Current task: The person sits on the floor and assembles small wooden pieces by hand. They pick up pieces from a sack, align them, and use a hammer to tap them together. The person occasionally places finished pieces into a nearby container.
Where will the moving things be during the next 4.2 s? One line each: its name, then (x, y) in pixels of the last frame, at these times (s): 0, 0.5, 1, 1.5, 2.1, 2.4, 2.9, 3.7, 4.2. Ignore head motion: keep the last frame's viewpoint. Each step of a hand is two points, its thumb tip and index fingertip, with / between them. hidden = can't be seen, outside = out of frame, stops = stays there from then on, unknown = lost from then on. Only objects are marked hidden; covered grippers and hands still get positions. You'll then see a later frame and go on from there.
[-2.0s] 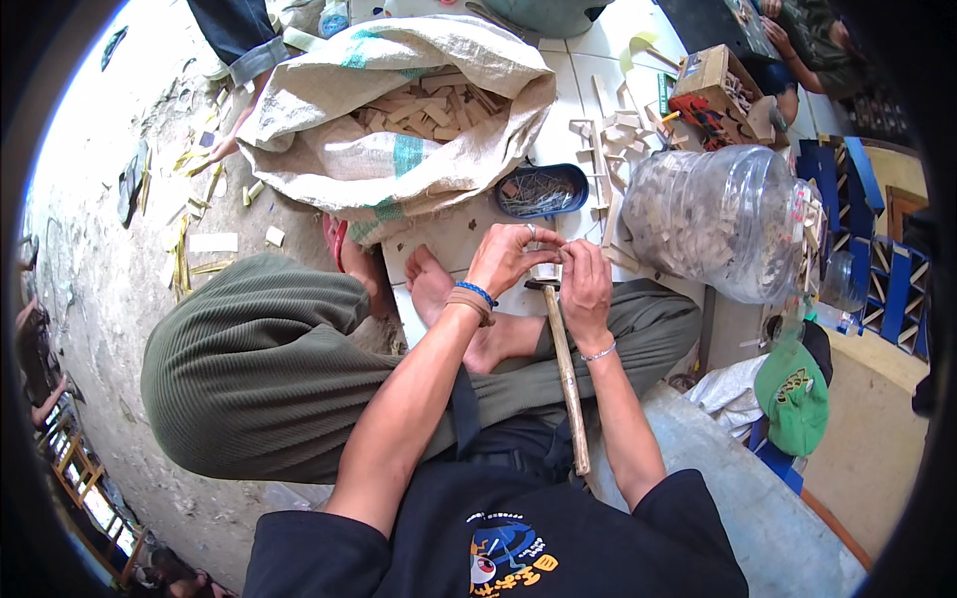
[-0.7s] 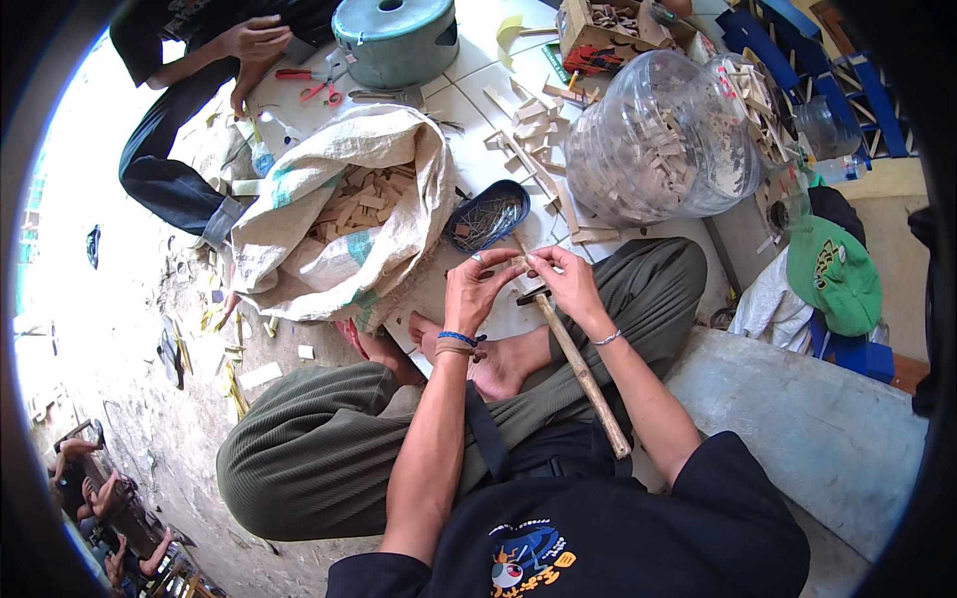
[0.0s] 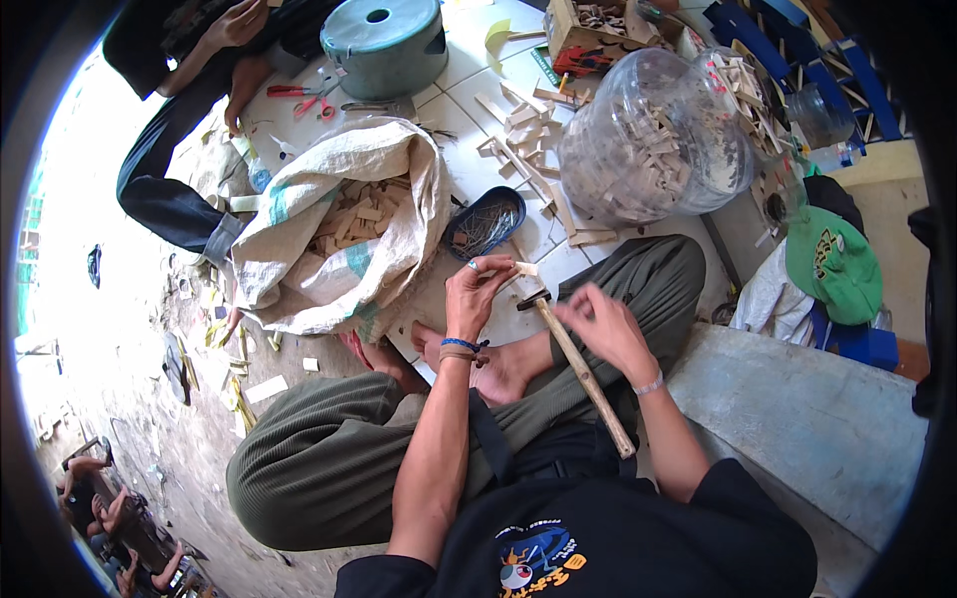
wooden-handled hammer: (577, 363) (586, 357) (584, 320) (586, 316) (586, 318) (588, 317) (584, 316) stops
left hand: (511, 271)/(511, 263) (506, 267)/(505, 259) (514, 272)/(511, 264) (518, 269)/(516, 262) (518, 268)/(515, 262) (518, 268)/(514, 262) (518, 266)/(513, 260) (519, 264)/(498, 247) (515, 265)/(492, 249)
right hand: (555, 313)/(579, 306) (601, 391)/(607, 369) (599, 350)/(599, 310) (600, 339)/(596, 304) (603, 341)/(597, 307) (604, 339)/(599, 305) (597, 338)/(595, 303) stops

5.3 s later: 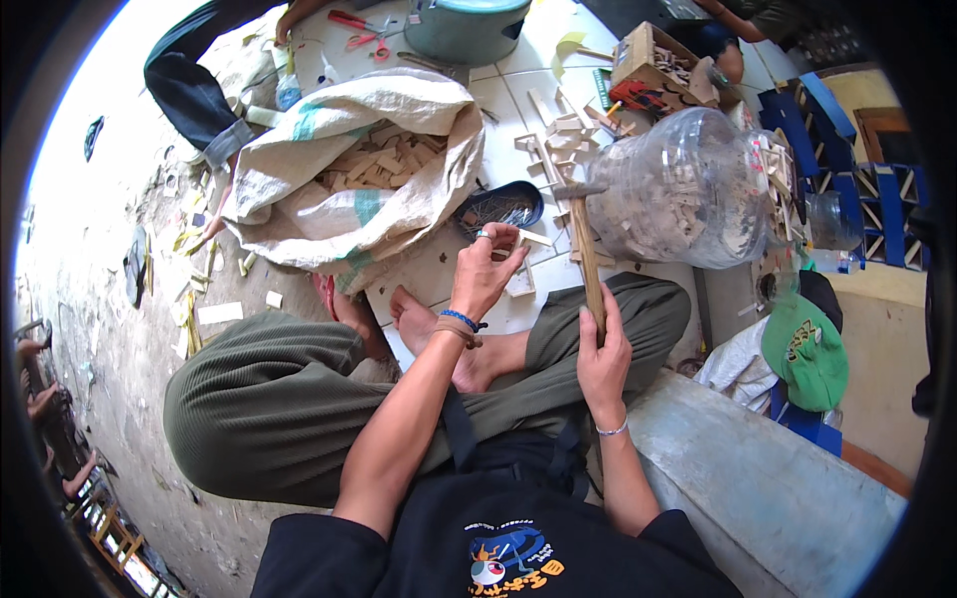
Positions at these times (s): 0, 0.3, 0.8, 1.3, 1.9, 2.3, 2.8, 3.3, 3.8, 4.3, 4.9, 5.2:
wooden-handled hammer: (591, 277) (630, 232) (659, 240) (659, 232) (703, 242) (679, 233) (628, 235) (579, 322) (593, 386) (583, 334) (593, 342) (598, 346)
narrow wooden strip: (508, 245) (537, 242) hidden hidden hidden hidden (532, 253) (471, 266) (475, 265) (478, 268) hidden hidden
small flat wooden piece: (535, 238) (563, 222) (615, 271) (614, 277) (634, 323) (622, 336) (587, 270) hidden hidden hidden hidden hidden
left hand: (524, 248)/(511, 233) (555, 244)/(554, 225) (587, 264)/(605, 243) (590, 264)/(611, 245) (606, 303)/(639, 289) (604, 307)/(627, 307) (513, 260)/(525, 237) (472, 269)/(463, 261) (482, 276)/(470, 261) (488, 279)/(479, 256) (503, 274)/(490, 265) (507, 274)/(495, 263)
right hand: (587, 312)/(602, 286) (611, 263)/(612, 274) (626, 268)/(624, 255) (620, 280)/(616, 256) (637, 322)/(638, 292) (628, 334)/(623, 296) (607, 270)/(597, 267) (581, 340)/(596, 327) (591, 414)/(607, 415) (574, 310)/(598, 286) (403, 168)/(397, 146) (407, 151)/(404, 142)

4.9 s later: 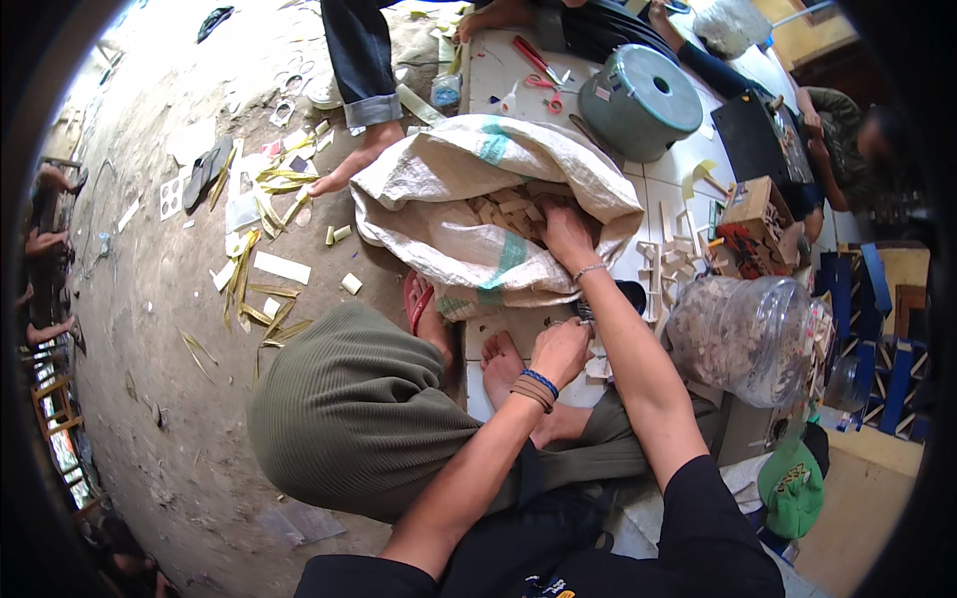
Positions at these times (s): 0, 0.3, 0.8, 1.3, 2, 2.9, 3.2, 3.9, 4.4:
narrow wooden strip: hidden hidden hidden hidden hidden hidden hidden (561, 329) (568, 350)
small flat wooden piece: hidden hidden hidden hidden hidden (579, 221) (611, 277) (609, 362) (602, 357)
left hand: (590, 354)/(582, 342) (593, 355)/(586, 342) (590, 358)/(583, 343) (592, 363)/(592, 346) (594, 362)/(594, 346) (593, 359)/(593, 344) (581, 359)/(580, 344) (565, 339)/(566, 319) (570, 359)/(573, 342)
right hand: (536, 221)/(537, 199) (561, 215)/(555, 203) (556, 217)/(555, 200) (544, 222)/(538, 203) (553, 202)/(556, 195) (585, 227)/(574, 220) (613, 281)/(608, 271) (619, 362)/(615, 359) (608, 358)/(602, 355)

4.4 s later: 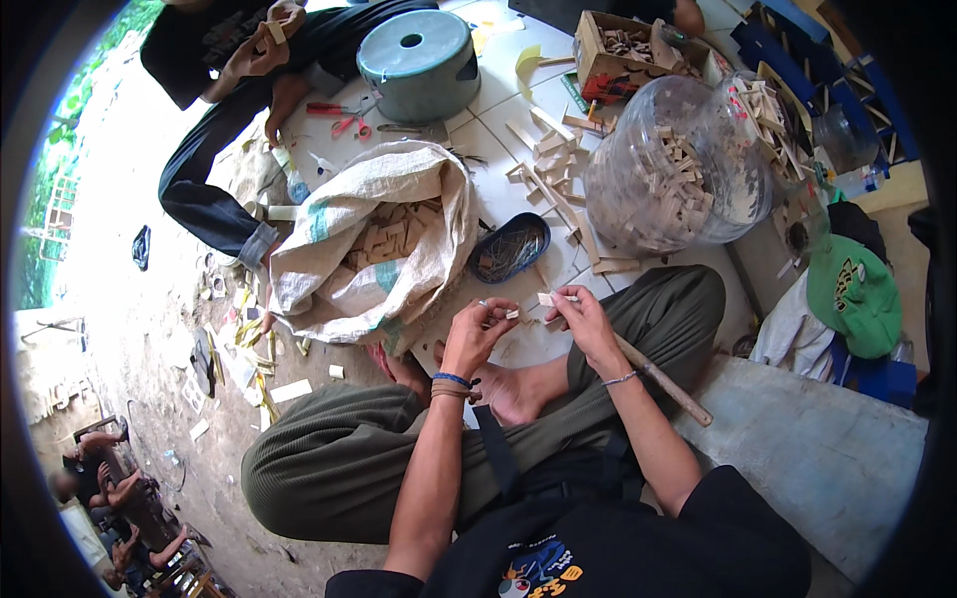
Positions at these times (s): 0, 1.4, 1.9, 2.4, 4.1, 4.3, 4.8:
left hand: (515, 323)/(510, 306) (509, 316)/(505, 297) (525, 319)/(514, 299) (529, 319)/(517, 299) stops
right hand: (554, 296)/(552, 296) (544, 305)/(544, 299) (539, 308)/(540, 295) (538, 303)/(536, 286) stops

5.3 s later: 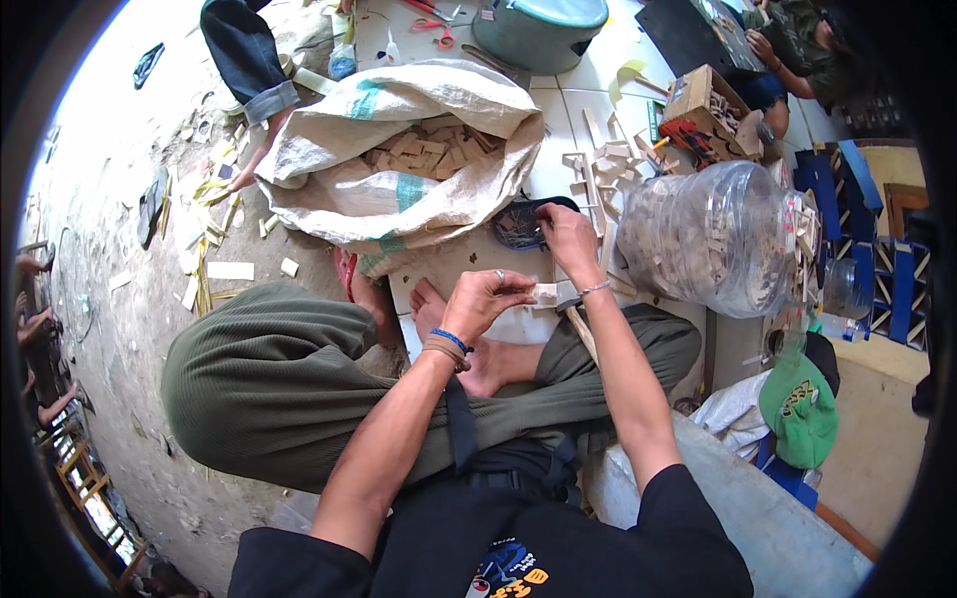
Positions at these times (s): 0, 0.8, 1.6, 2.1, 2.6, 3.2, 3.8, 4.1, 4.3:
right hand: (543, 220)/(543, 211) (541, 225)/(541, 220) (549, 297)/(551, 288) (545, 300)/(548, 294) (543, 292)/(546, 287) (559, 286)/(562, 272) (549, 281)/(548, 276) stops

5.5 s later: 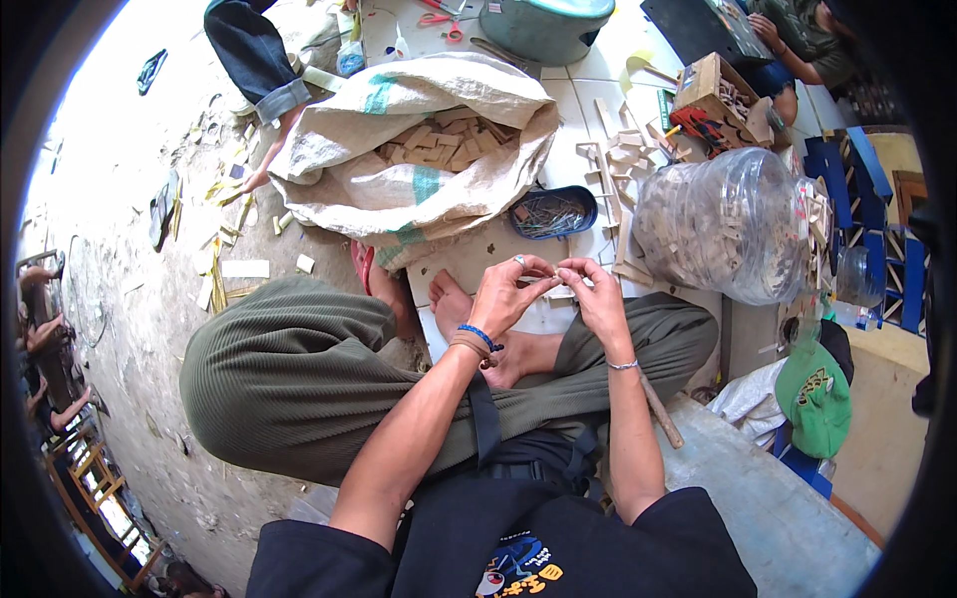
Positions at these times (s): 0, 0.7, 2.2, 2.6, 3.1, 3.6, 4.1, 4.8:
wooden-handled hammer: (641, 378) (641, 378) (641, 378) (641, 378) (641, 378) (638, 363) (626, 355) (611, 351)
left hand: (555, 283)/(550, 272) (545, 271)/(544, 264) (538, 277)/(542, 266) stops
right hand: (563, 271)/(563, 267) (564, 271)/(561, 267) (558, 266)/(557, 265) (554, 266)/(553, 265) (556, 269)/(555, 264) (618, 363)/(639, 355) (604, 385)/(624, 360) (586, 373)/(603, 340)

